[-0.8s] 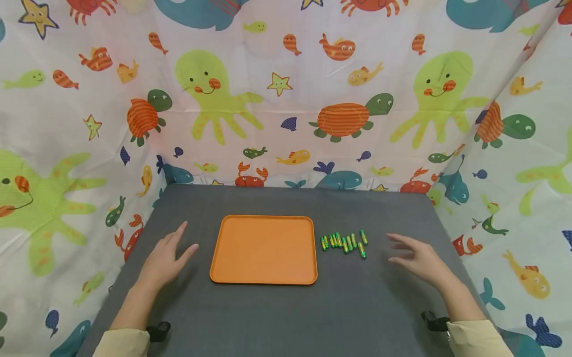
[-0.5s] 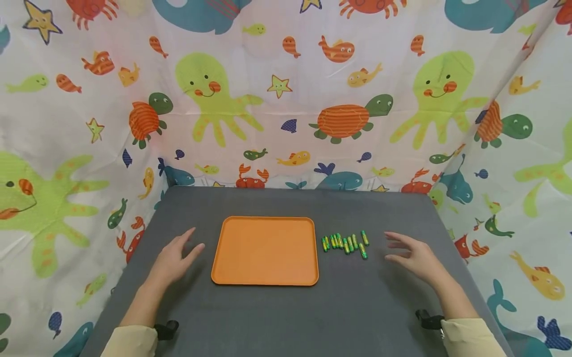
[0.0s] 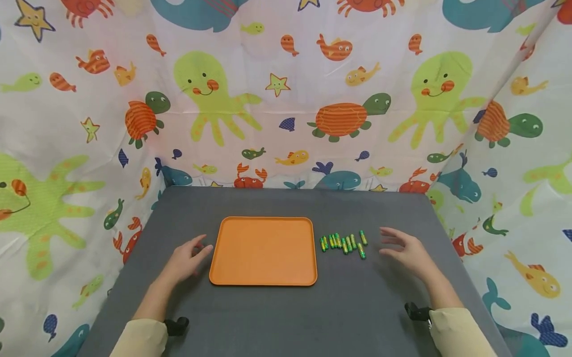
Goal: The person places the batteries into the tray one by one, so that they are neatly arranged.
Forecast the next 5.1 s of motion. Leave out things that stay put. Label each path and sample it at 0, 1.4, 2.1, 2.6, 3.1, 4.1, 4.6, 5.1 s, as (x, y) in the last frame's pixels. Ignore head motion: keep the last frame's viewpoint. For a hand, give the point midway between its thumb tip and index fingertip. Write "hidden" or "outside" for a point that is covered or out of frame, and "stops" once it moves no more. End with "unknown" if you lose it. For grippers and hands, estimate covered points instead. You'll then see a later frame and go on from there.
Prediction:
green and yellow battery: (363, 237) (363, 237) (363, 237) (364, 237) (369, 236) (359, 227) (349, 224) (334, 223)
right hand: (380, 240) (370, 233) (362, 237) (363, 238) (368, 235) (357, 227) (347, 224) (332, 223)

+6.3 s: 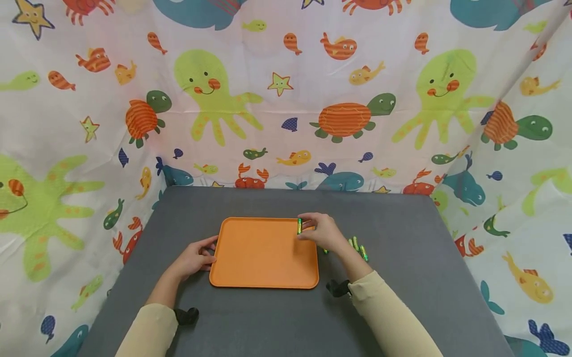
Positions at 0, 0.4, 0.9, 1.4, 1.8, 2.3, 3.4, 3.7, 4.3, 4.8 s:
green and yellow battery: (299, 226) (287, 227) (271, 230) (257, 237) (251, 242) stops
right hand: (299, 226) (287, 226) (271, 229) (257, 237) (252, 242) (251, 243) (264, 229) (273, 223) (297, 220) (315, 218)

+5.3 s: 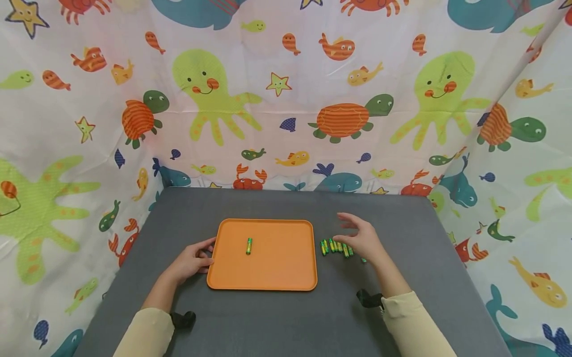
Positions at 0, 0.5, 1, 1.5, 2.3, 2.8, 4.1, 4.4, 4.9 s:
green and yellow battery: (364, 259) (364, 259) (364, 259) (363, 254) (357, 242) (341, 236) (300, 227) (291, 229) (274, 234)
right hand: (336, 225) (360, 238) (363, 251) (361, 254) (356, 242) (340, 236) (299, 228) (291, 229) (275, 234)

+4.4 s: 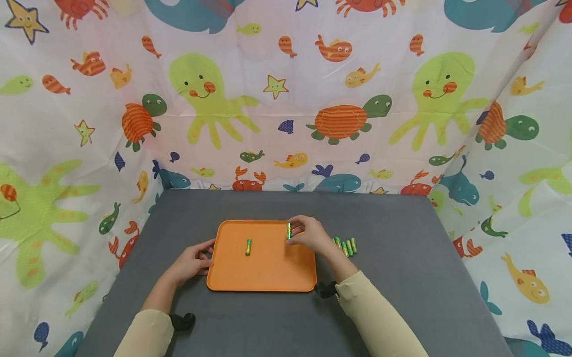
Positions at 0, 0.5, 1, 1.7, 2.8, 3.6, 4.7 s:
green and yellow battery: (290, 231) (272, 236) (263, 242) (256, 245) stops
right hand: (289, 231) (274, 236) (263, 242) (255, 246) (256, 246) (279, 232) (337, 229)

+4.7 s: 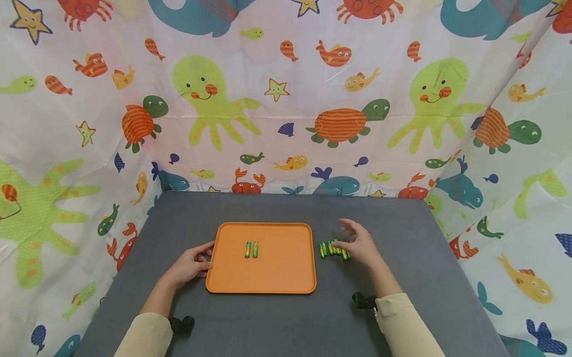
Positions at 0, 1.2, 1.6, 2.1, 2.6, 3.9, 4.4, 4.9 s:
green and yellow battery: (353, 248) (353, 248) (352, 249) (355, 247) (346, 238) (316, 234) (300, 234) (288, 235)
right hand: (337, 230) (352, 248) (351, 248) (353, 246) (346, 238) (316, 233) (300, 234) (289, 235)

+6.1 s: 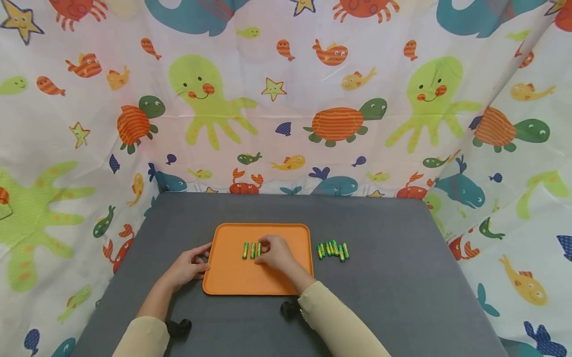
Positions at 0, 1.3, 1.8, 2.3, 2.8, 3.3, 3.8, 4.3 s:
right hand: (259, 249) (260, 246) (269, 238) (282, 232) (300, 228) (321, 229) (335, 237) (346, 246)

